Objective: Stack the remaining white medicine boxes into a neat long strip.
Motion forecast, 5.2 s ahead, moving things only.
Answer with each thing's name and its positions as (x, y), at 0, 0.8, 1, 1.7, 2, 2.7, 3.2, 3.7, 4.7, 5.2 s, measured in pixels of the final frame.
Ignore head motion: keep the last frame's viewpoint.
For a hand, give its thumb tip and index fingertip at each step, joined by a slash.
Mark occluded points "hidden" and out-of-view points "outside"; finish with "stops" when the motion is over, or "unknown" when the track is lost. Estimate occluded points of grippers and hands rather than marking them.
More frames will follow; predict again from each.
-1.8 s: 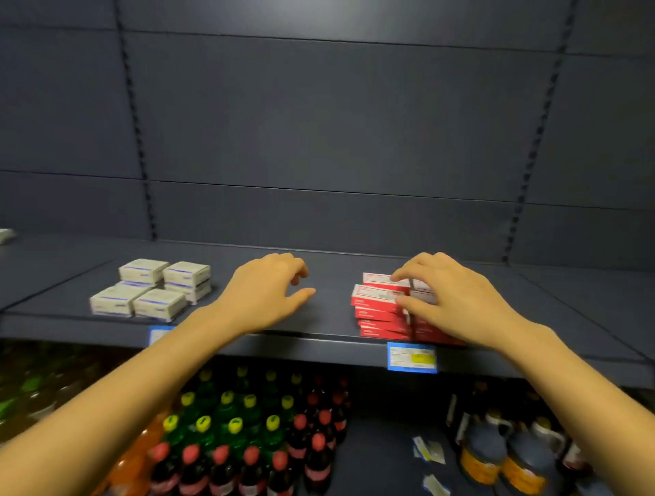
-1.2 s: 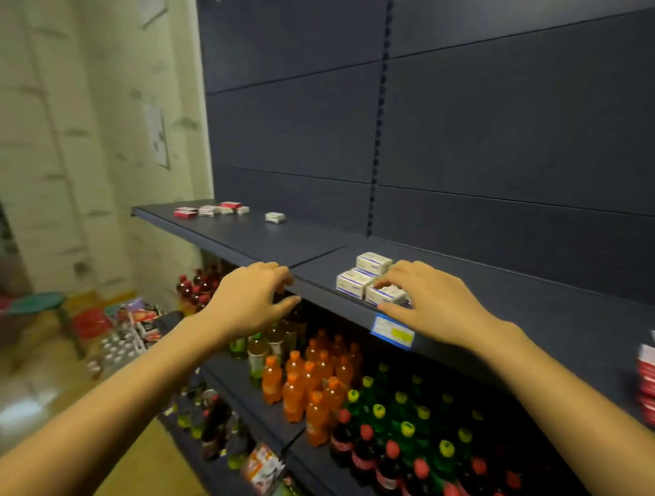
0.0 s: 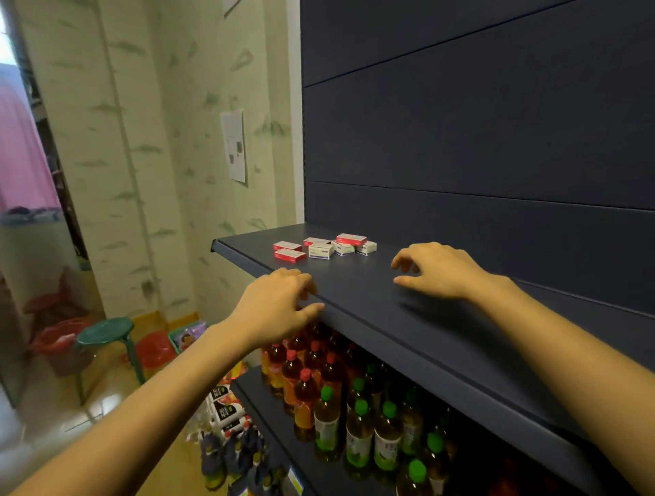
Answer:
white box with blue stripe: (320, 251) (320, 251) (320, 249) (326, 224) (382, 235) outside outside outside outside outside
red and white box: (351, 239) (351, 239) (351, 239) (361, 235) (418, 249) outside hidden hidden hidden hidden
left hand: (329, 295)/(321, 282) (315, 244)/(316, 231) (320, 251)/(324, 242) (326, 232)/(331, 218) (379, 244)/(387, 228) outside outside unknown
right hand: (390, 271)/(388, 260) (362, 238)/(369, 229) (364, 235)/(373, 225) (361, 241)/(374, 229) (419, 258)/(442, 242) outside unknown

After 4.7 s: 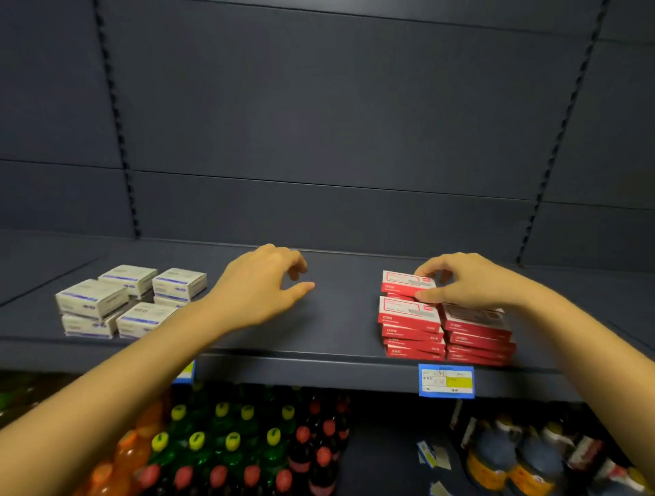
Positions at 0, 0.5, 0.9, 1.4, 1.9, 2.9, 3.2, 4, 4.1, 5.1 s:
red and white box: (408, 283) hidden hidden hidden hidden hidden hidden (395, 284) stops
white box with blue stripe: outside outside outside outside outside outside outside outside outside (72, 333)
white box with blue stripe: outside outside outside outside outside outside outside outside outside (42, 271)
left hand: (318, 275)/(311, 262) (185, 298)/(175, 281) outside outside outside outside outside outside outside (35, 291)/(60, 263)
right hand: (411, 293)/(408, 279) (250, 277)/(242, 256) (3, 292)/outside outside outside outside outside outside outside (38, 350)/(84, 314)

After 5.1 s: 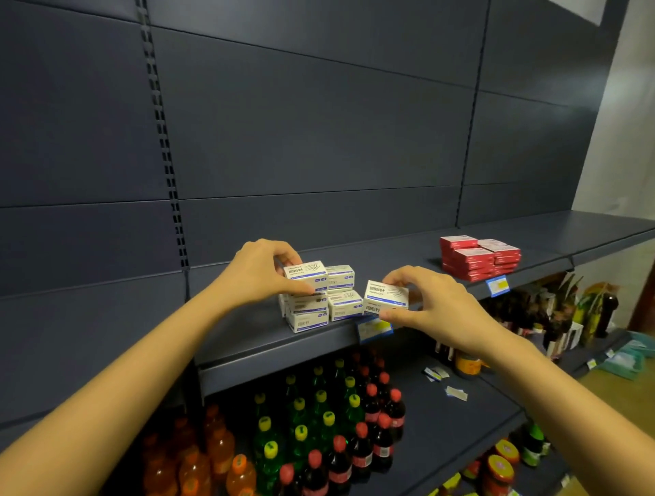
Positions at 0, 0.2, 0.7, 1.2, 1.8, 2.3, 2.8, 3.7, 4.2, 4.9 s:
white box with blue stripe: (386, 298) (375, 280) (347, 285) (347, 291) stops
left hand: (319, 289)/(305, 270) (317, 289)/(308, 273) (305, 268)/(295, 257) (215, 294)/(194, 278) outside unknown
right hand: (376, 313)/(379, 286) (366, 293)/(367, 270) (342, 295)/(342, 272) (312, 265)/(295, 242) (43, 394)/(14, 368) outside outside outside outside outside/(2, 375)

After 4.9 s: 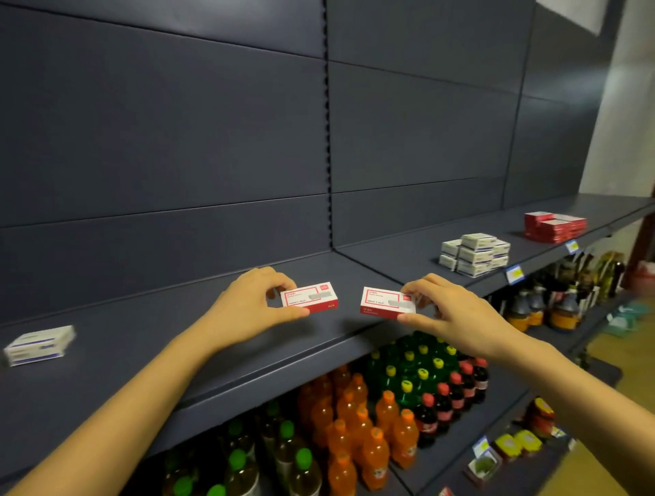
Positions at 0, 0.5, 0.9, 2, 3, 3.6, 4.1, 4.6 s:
red and white box: (388, 303) (512, 289) (543, 254) (573, 203) hidden hidden hidden hidden
red and white box: (309, 298) (448, 279) (493, 238) (552, 214) hidden hidden hidden hidden
left hand: (309, 309)/(303, 289) (455, 286)/(441, 274) (501, 244)/(486, 233) (559, 216)/(541, 209) (522, 205)/(505, 202) (450, 271)/(425, 271) (258, 398)/(209, 417) outside
right hand: (395, 312)/(394, 287) (523, 297)/(514, 279) (552, 261)/(544, 247) (581, 208)/(571, 202) (541, 198)/(527, 191) (464, 247)/(443, 237) (310, 329)/(281, 316) (103, 334)/(95, 314)

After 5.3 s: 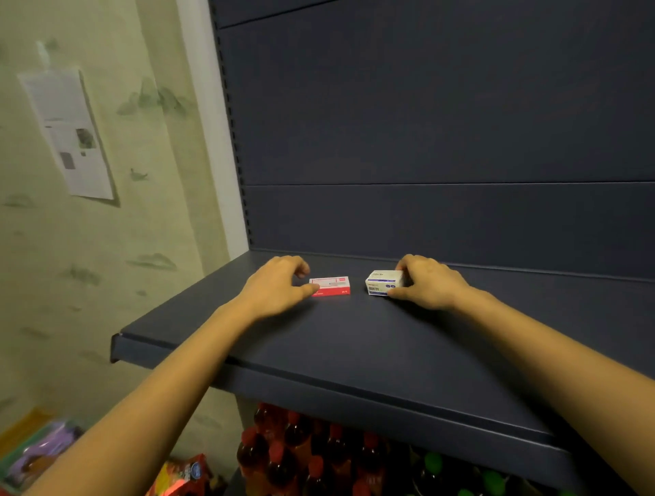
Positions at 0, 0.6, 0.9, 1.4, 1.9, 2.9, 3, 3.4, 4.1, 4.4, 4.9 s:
white box with blue stripe: (384, 282) (458, 297) (585, 312) outside hidden hidden hidden hidden hidden hidden hidden
red and white box: (330, 285) (345, 276) (451, 275) outside hidden hidden hidden hidden hidden hidden hidden
left hand: (317, 281)/(309, 269) (342, 286)/(338, 270) (449, 290)/(444, 264) outside unknown
right hand: (385, 291)/(398, 274) (456, 309)/(470, 289) (590, 332)/(604, 304) outside unknown

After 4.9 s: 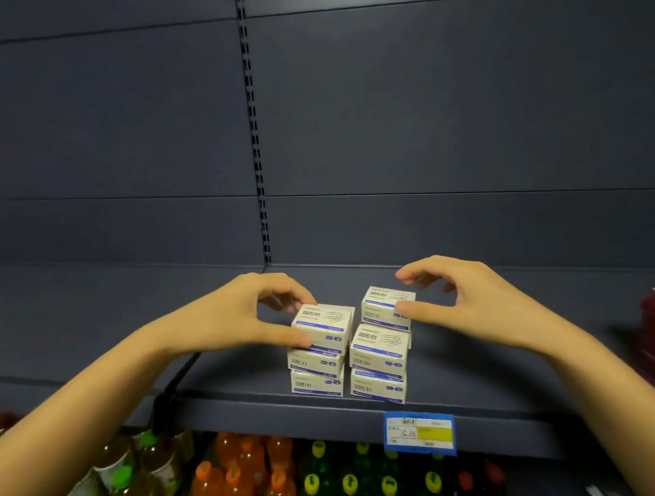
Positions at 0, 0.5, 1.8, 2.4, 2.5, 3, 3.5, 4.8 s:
white box with blue stripe: (322, 326) (337, 260) (363, 277) stops
white box with blue stripe: (388, 307) (407, 277) (395, 280) (392, 272) stops
white box with blue stripe: (329, 315) (329, 315) (329, 315) (330, 318) (330, 318) (350, 288) (364, 295) (363, 288)
white box with blue stripe: (392, 323) (392, 323) (392, 323) (389, 319) (390, 318) (402, 291) (402, 298) (396, 287)
left hand: (312, 338)/(324, 306) (335, 269)/(332, 253) (352, 265)/(351, 269) (313, 321)/(327, 302) (314, 323)/(328, 305) (341, 289)/(347, 281) (357, 295)/(355, 281) (304, 340)/(323, 323)
right hand: (404, 310)/(388, 275) (402, 287)/(407, 269) (407, 267)/(403, 255) (404, 331)/(388, 304) (402, 333)/(391, 303) (412, 299)/(407, 279) (414, 304)/(407, 284) (403, 350)/(387, 319)

